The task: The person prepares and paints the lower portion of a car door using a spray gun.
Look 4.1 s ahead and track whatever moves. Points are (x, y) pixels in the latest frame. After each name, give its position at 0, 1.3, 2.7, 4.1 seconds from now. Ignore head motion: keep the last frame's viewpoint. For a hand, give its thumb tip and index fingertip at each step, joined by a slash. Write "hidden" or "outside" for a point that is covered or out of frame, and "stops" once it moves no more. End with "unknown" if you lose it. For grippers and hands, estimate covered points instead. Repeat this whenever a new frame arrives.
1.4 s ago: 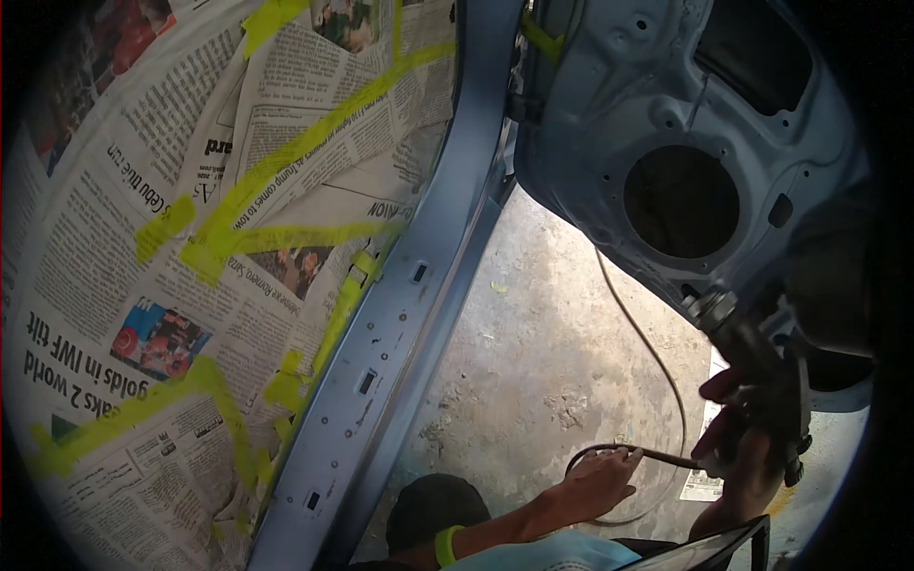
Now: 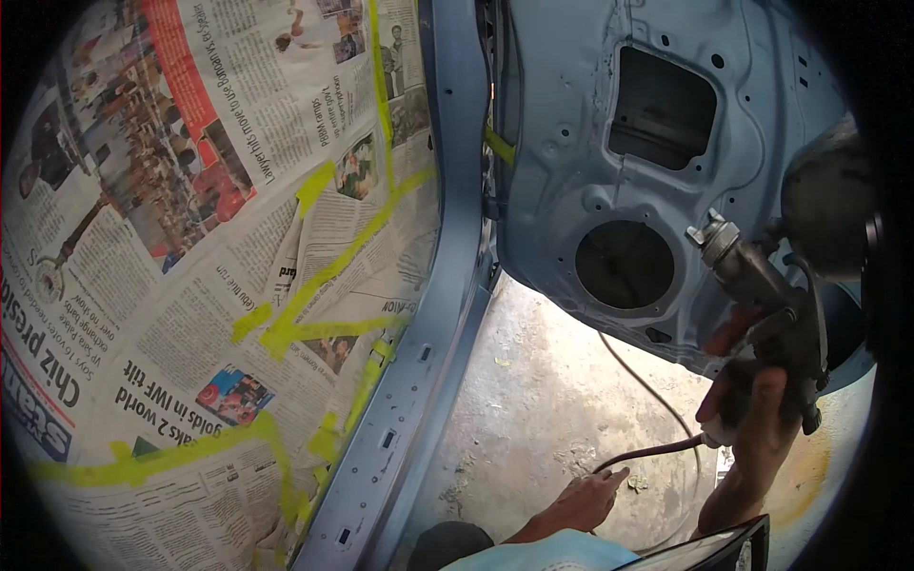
metal spray gun with paint cup: (788, 293) (761, 241) (705, 351) (692, 346)
black air hose: (636, 454) (636, 451) (604, 480) (596, 488)
left hand: (610, 493)/(623, 467) (603, 491)/(617, 465) (612, 523)/(624, 502) (619, 556)/(622, 540)
right hand: (771, 375)/(745, 310) (760, 310)/(725, 284) (707, 414)/(701, 397) (726, 384)/(697, 369)

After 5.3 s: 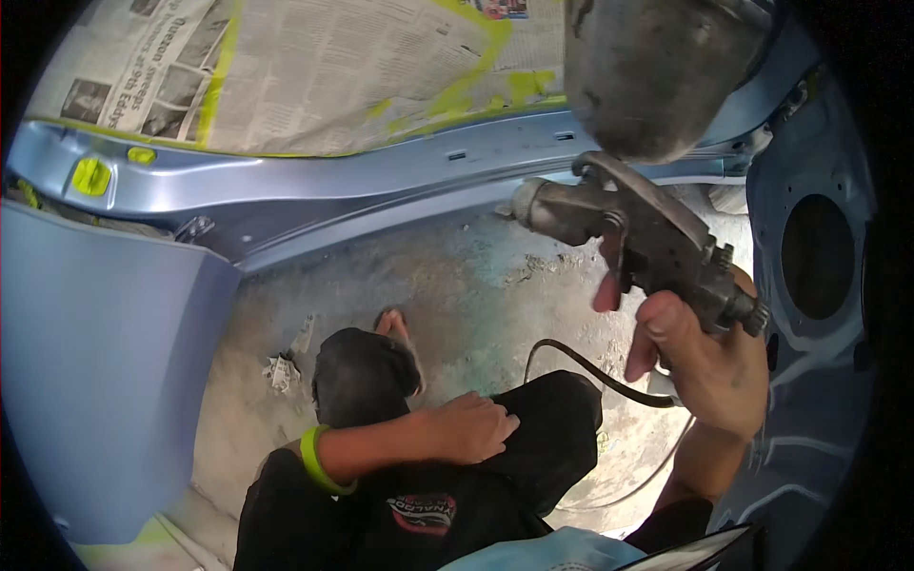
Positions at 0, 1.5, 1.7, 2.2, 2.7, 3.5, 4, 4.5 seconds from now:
metal spray gun with paint cup: (643, 207) (432, 316) (382, 321) (563, 294) (352, 361) (257, 303) (255, 277) (222, 334)
black air hose: (574, 355) (553, 358) (540, 356) (556, 370) (516, 388) (506, 383) (500, 382) (494, 381)
left hand: (497, 448)/(499, 429) (489, 408)/(493, 391) (487, 403)/(493, 386) (485, 409)/(488, 392) (491, 416)/(489, 394) (483, 414)/(487, 392) (475, 401)/(478, 390) (472, 409)/(473, 394)
right hand: (661, 282)/(632, 233) (375, 398)/(464, 313) (324, 424)/(441, 315) (533, 369)/(556, 333) (320, 498)/(400, 360) (246, 412)/(315, 318) (234, 386)/(320, 303) (198, 450)/(287, 334)

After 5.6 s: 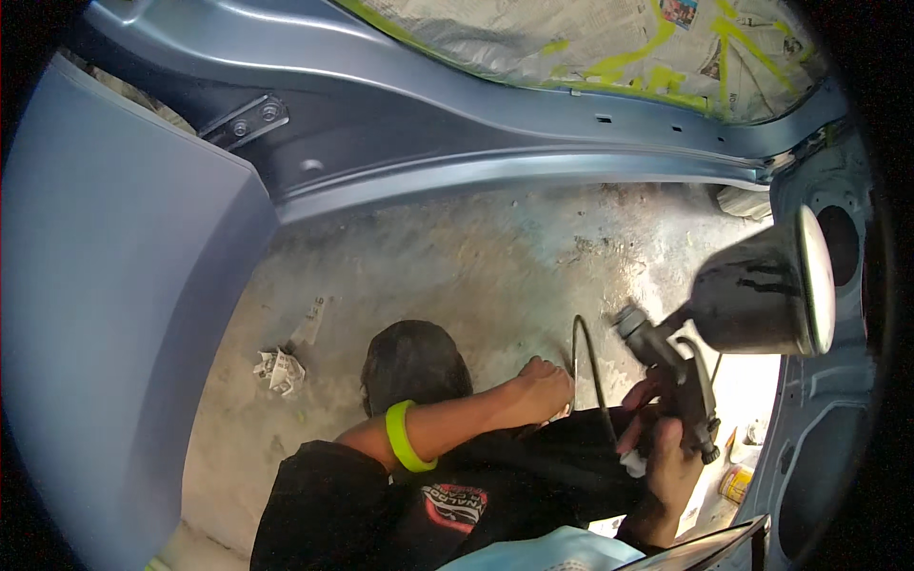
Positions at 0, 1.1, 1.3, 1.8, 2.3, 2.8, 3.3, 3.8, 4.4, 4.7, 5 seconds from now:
metal spray gun with paint cup: (685, 357) (716, 387) (689, 392) (610, 359) (508, 357) (483, 342) (508, 349) (571, 349) (554, 355) (593, 348) (656, 345)
black air hose: (590, 357) (598, 427) (598, 411) (570, 369) (698, 373) (701, 353) (704, 365) (530, 333) (503, 345) (524, 329) (546, 335)
left hand: (554, 402)/(546, 398) (571, 400)/(574, 383) (565, 406)/(564, 388) (551, 393)/(553, 384) (542, 399)/(553, 381) (525, 385)/(540, 369) (532, 395)/(549, 369) (534, 410)/(562, 369) (537, 412)/(553, 364) (539, 399)/(548, 371) (537, 407)/(534, 400)
right hand: (675, 423)/(655, 369) (733, 436)/(716, 391) (692, 457)/(685, 386) (571, 448)/(606, 355) (467, 443)/(497, 376) (461, 432)/(486, 371) (480, 444)/(495, 385) (533, 413)/(532, 369) (503, 441)/(509, 385) (565, 421)/(560, 363) (636, 391)/(620, 354)

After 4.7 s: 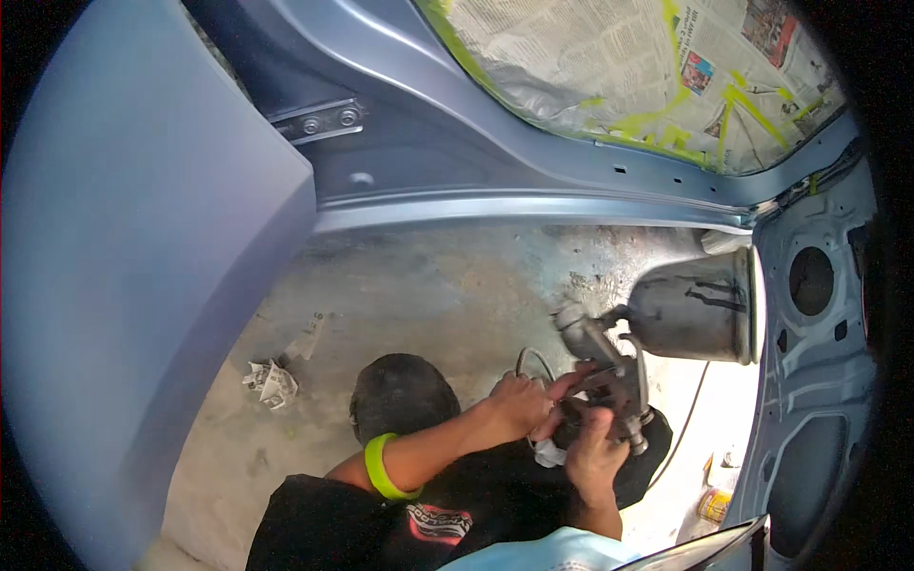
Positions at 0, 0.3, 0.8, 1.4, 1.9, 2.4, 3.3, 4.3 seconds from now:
metal spray gun with paint cup: (617, 360) (664, 359) (735, 329) (743, 338) (778, 318) (751, 331) (751, 331) (768, 321)
black air hose: (536, 353) (571, 352) (596, 345) (648, 349) (677, 343) (675, 336) (689, 329) (697, 340)
left hand: (548, 416)/(557, 391) (543, 426)/(539, 419) (545, 430)/(544, 416) (522, 422)/(523, 413) (506, 413)/(503, 401) (506, 409)/(504, 398) (498, 403)/(496, 392) (503, 393)/(501, 382)
right hand: (600, 420)/(584, 376) (652, 395)/(631, 370) (729, 351)/(709, 346) (754, 358)/(719, 342) (766, 330)/(754, 330) (756, 353)/(732, 331) (739, 345)/(731, 333) (759, 330)/(748, 329)

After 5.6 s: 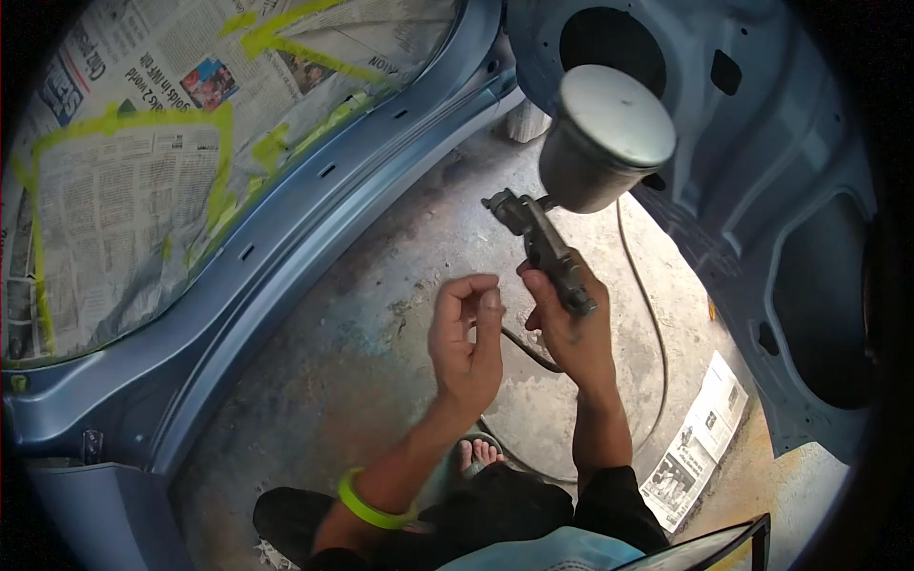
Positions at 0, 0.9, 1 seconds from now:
metal spray gun with paint cup: (550, 228) (572, 216) (567, 213)
black air hose: (521, 345) (480, 326) (481, 324)
left hand: (498, 299)/(490, 275) (548, 343)/(558, 314) (546, 342)/(557, 312)
right hand: (524, 275)/(532, 255) (556, 256)/(549, 251) (551, 256)/(546, 251)

